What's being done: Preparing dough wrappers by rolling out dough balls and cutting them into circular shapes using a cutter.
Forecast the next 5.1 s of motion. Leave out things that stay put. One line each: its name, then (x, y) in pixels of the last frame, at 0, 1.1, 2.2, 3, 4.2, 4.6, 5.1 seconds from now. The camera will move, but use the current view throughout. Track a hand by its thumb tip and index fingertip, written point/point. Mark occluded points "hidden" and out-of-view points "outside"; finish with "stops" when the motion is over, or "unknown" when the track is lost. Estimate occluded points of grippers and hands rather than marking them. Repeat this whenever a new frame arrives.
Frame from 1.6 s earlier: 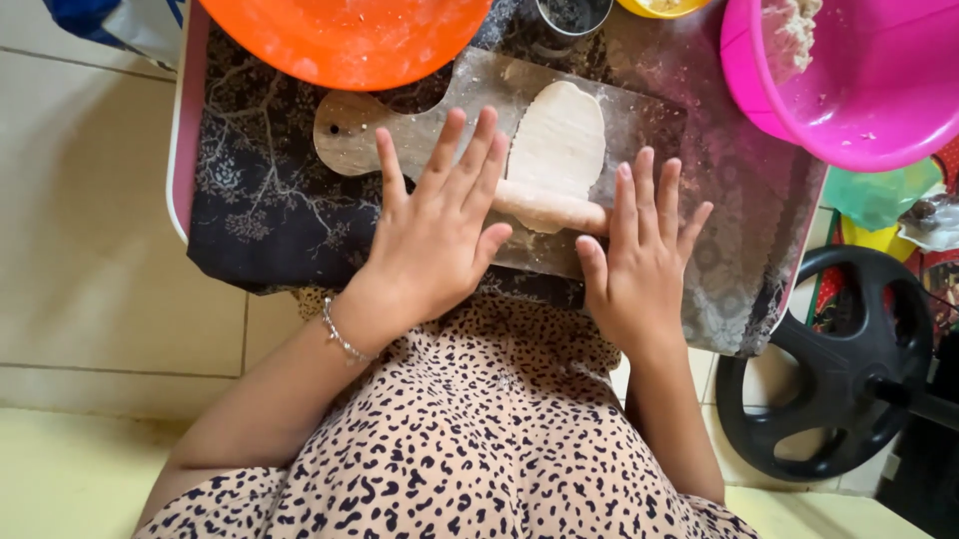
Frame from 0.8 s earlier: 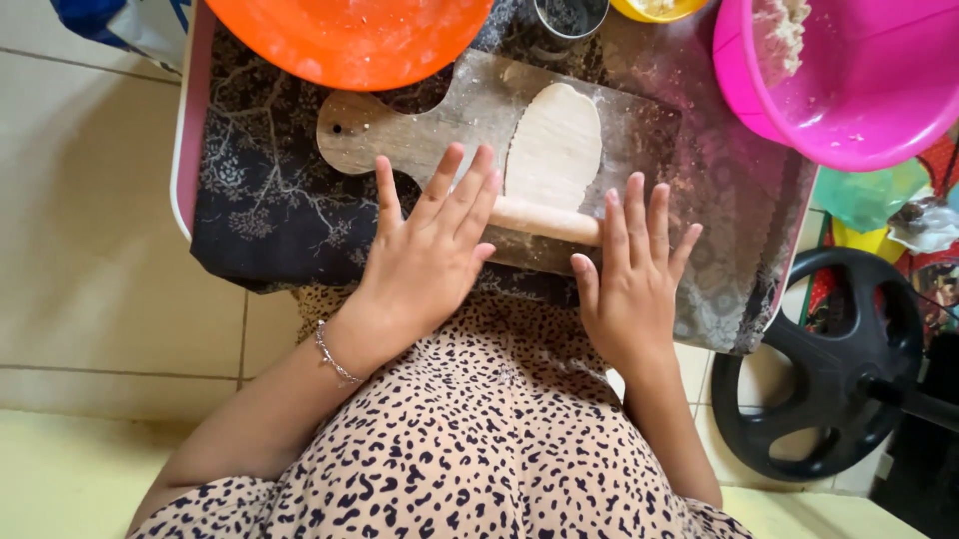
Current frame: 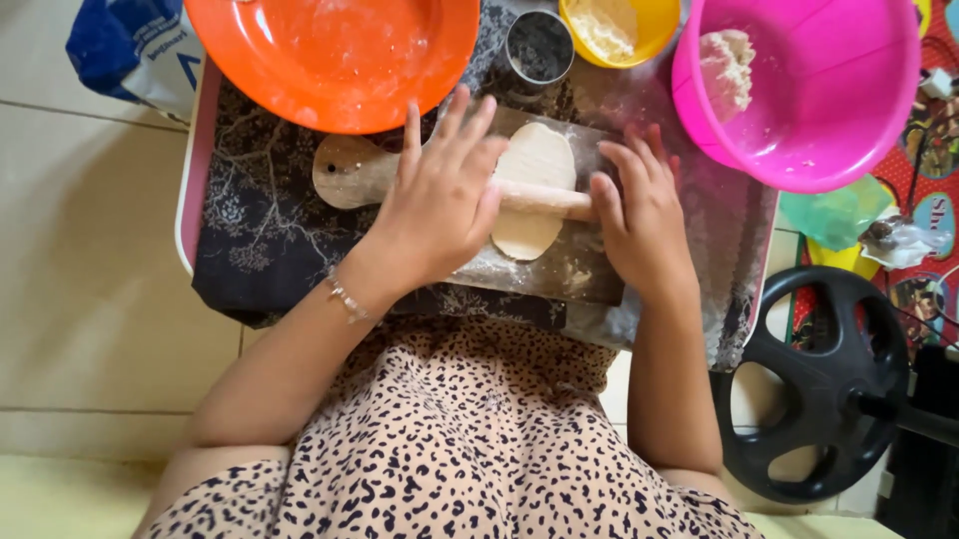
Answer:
wooden rolling pin: (524, 198) (529, 200) (526, 216) (527, 226) (528, 195) (524, 208) (524, 212)
left hand: (494, 186)/(500, 138) (515, 159)/(500, 76) (519, 205)/(508, 124) (517, 211)/(507, 133) (502, 104)/(458, 24) (489, 145)/(464, 56) (490, 155)/(466, 64)
right hand: (595, 180)/(605, 149) (584, 172)/(605, 115) (590, 204)/(622, 148) (585, 214)/(619, 163) (586, 137)/(614, 87) (586, 176)/(626, 120) (587, 187)/(628, 132)

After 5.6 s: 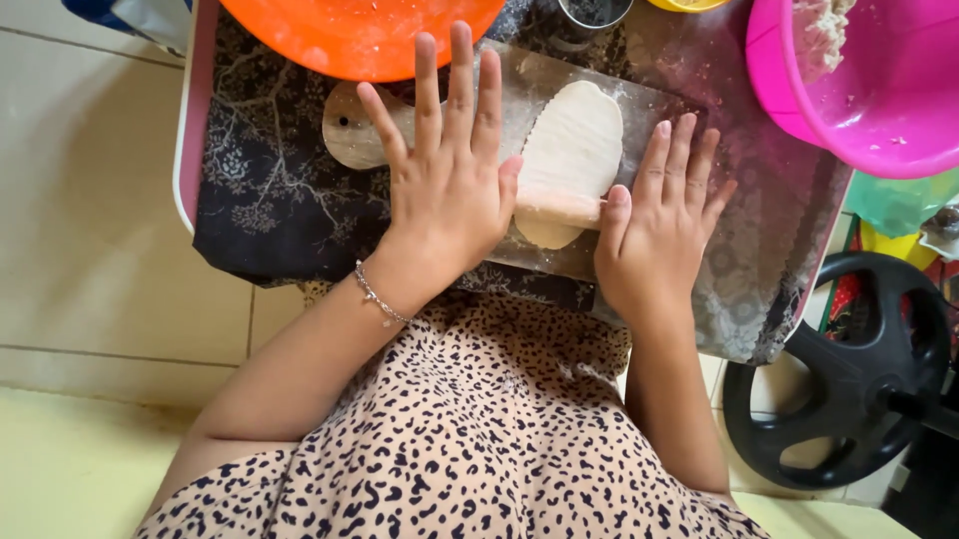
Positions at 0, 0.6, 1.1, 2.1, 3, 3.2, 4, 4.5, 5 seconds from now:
wooden rolling pin: (548, 207) (548, 216) (543, 225) (528, 255) (745, 192) (738, 196) (757, 210) stops
flattened piece of dough: (568, 163) (567, 171) (564, 173) (556, 171) (574, 216) (570, 211) (594, 182) (612, 159) (568, 186)
left hand: (519, 152)/(487, 51) (518, 164)/(488, 67) (517, 185)/(487, 90) (500, 259)/(485, 174) (614, 127)/(607, 128) (621, 116)/(615, 117) (652, 185)/(667, 188) (563, 130)/(562, 128) (506, 183)/(497, 189)
right hand: (618, 189)/(662, 128) (612, 198)/(648, 146) (603, 217)/(642, 162) (575, 287)/(618, 226) (722, 230)/(744, 234) (719, 227)/(751, 218) (625, 233)/(639, 194) (647, 171)/(644, 161) (610, 215)/(609, 210)

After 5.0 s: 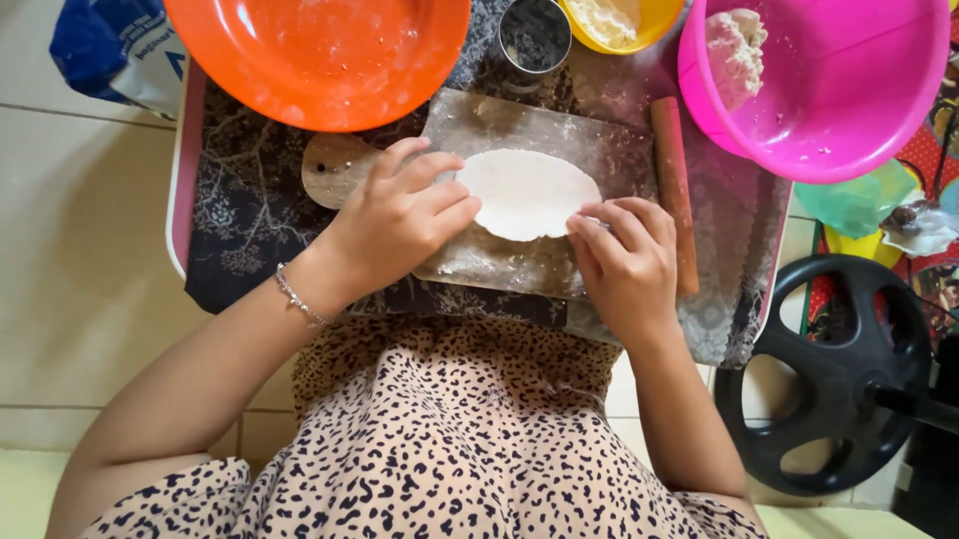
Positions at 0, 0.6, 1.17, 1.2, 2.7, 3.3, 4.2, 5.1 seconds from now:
wooden rolling pin: (676, 195) (694, 192) (526, 195) (527, 196) (530, 176) (527, 199) (523, 212) (518, 231)
left hand: (475, 198)/(468, 204) (438, 213)/(443, 178) (487, 191)/(475, 152) (489, 199)/(474, 158) (505, 106)/(451, 15) (503, 156)/(459, 62) (494, 184)/(471, 102) (491, 236)/(476, 155)
right hand: (573, 223)/(571, 218) (685, 225)/(712, 218) (559, 222)/(559, 183) (559, 222)/(558, 184) (589, 135)/(610, 84) (588, 175)/(612, 123) (584, 189)/(605, 141) (578, 238)/(600, 182)

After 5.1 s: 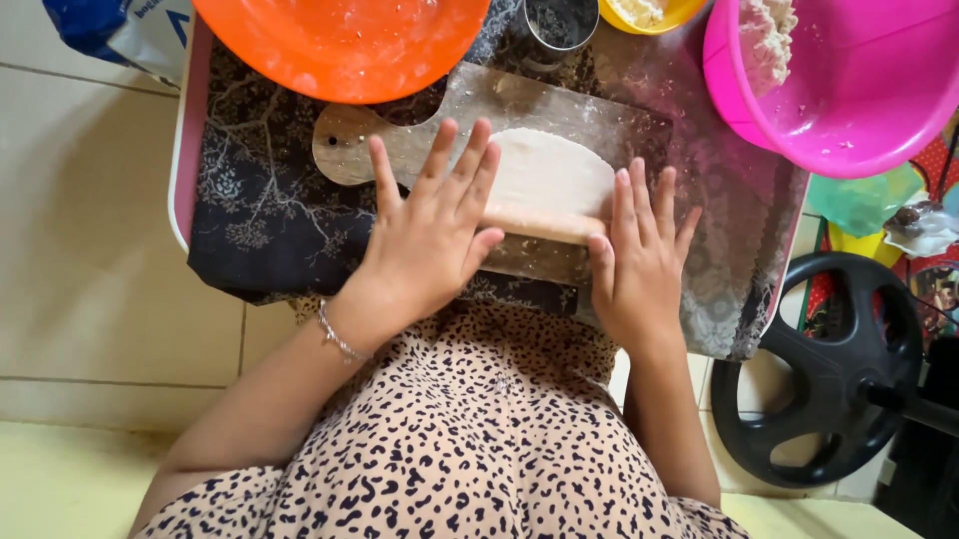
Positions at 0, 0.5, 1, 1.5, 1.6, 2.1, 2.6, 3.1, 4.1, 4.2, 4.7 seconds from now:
wooden rolling pin: (533, 223) (534, 248) (544, 194) (546, 185) (541, 197) (534, 214) (553, 142) (557, 140) (557, 140) (563, 134) (569, 126)
left hand: (504, 227)/(493, 139) (501, 282)/(484, 187) (526, 156)/(487, 52) (529, 136)/(490, 31) (520, 157)/(491, 57) (512, 197)/(482, 103) (543, 54)/outside (538, 49)/outside (538, 55)/outside (541, 32)/outside (550, 14)/outside
right hand: (596, 232)/(622, 174) (579, 278)/(620, 216) (607, 154)/(653, 96) (605, 143)/(654, 93) (600, 167)/(650, 114) (597, 199)/(644, 144) (627, 72)/(669, 39) (631, 73)/(672, 45) (630, 94)/(668, 52) (642, 86)/(676, 40) (654, 68)/(683, 25)

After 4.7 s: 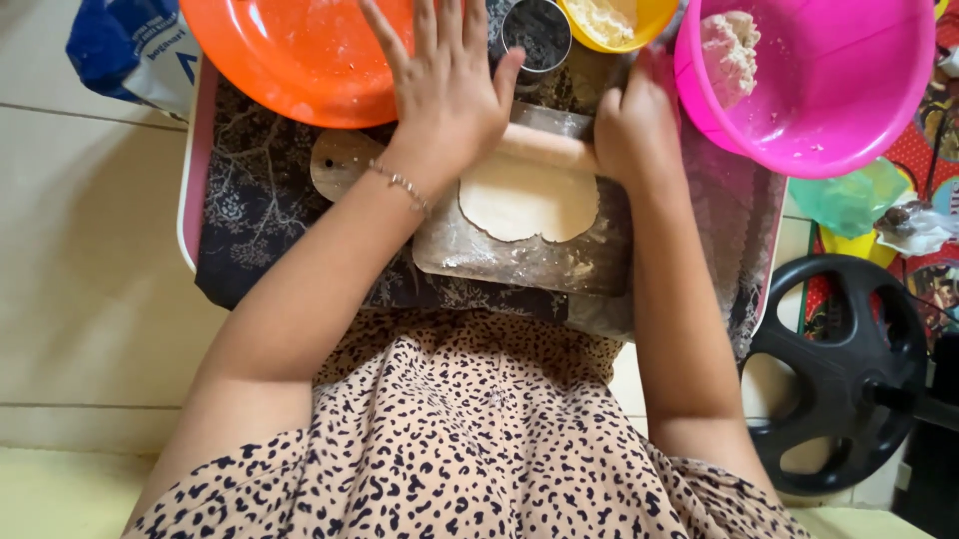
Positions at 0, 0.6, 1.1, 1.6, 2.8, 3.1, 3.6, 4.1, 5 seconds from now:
wooden rolling pin: (541, 147) (535, 168) (512, 218) (493, 249) (675, 221) (701, 224) stops
flattened piece of dough: (529, 193) (525, 201) (519, 199) (517, 199) (526, 210) (526, 210) (527, 220) (528, 221) (561, 201)
left hand: (515, 46)/outside (503, 78)/outside (489, 181)/(448, 101) (477, 245)/(454, 169) (489, 204)/(480, 144) (479, 190)/(475, 140) (460, 164)/(461, 131) (496, 199)/(475, 121) (512, 173)/(505, 165)
right hand: (619, 89)/(644, 49) (602, 101)/(643, 68) (579, 189)/(612, 143) (563, 245)/(597, 193) (649, 238)/(683, 243) (616, 212)/(648, 187) (506, 185)/(484, 141) (519, 192)/(505, 177) (611, 148)/(615, 135)

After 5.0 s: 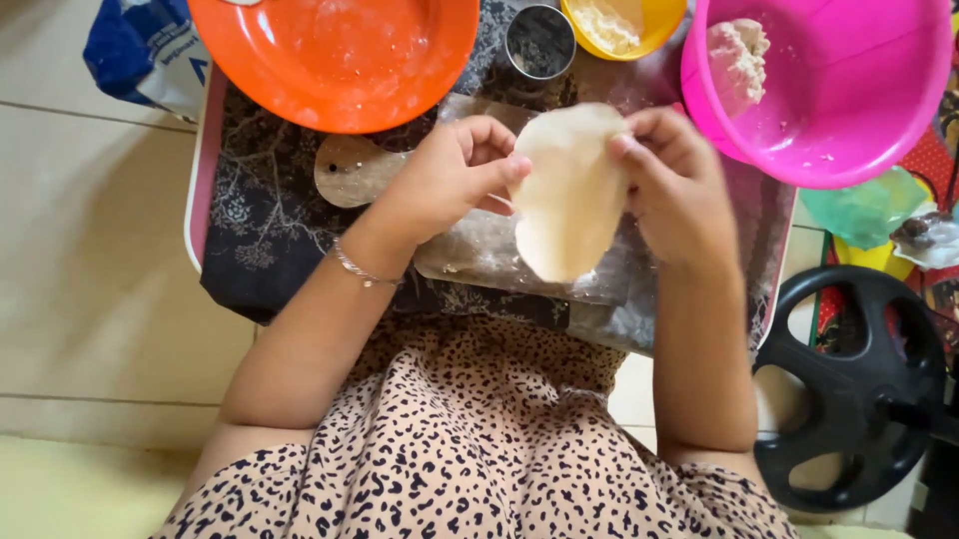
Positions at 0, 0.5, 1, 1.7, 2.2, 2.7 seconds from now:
flattened piece of dough: (569, 190) (549, 196) (559, 180) (528, 218) (536, 204) (531, 202)
left hand: (522, 161)/(516, 154) (511, 157)/(497, 131) (467, 123)/(504, 136) (515, 191)/(517, 180) (499, 158)/(507, 108) (514, 70)/(512, 55)
right hand: (618, 139)/(623, 127) (576, 169)/(584, 148) (609, 158)/(605, 143) (583, 204)/(585, 191) (593, 199)/(598, 196) (623, 183)/(627, 182)

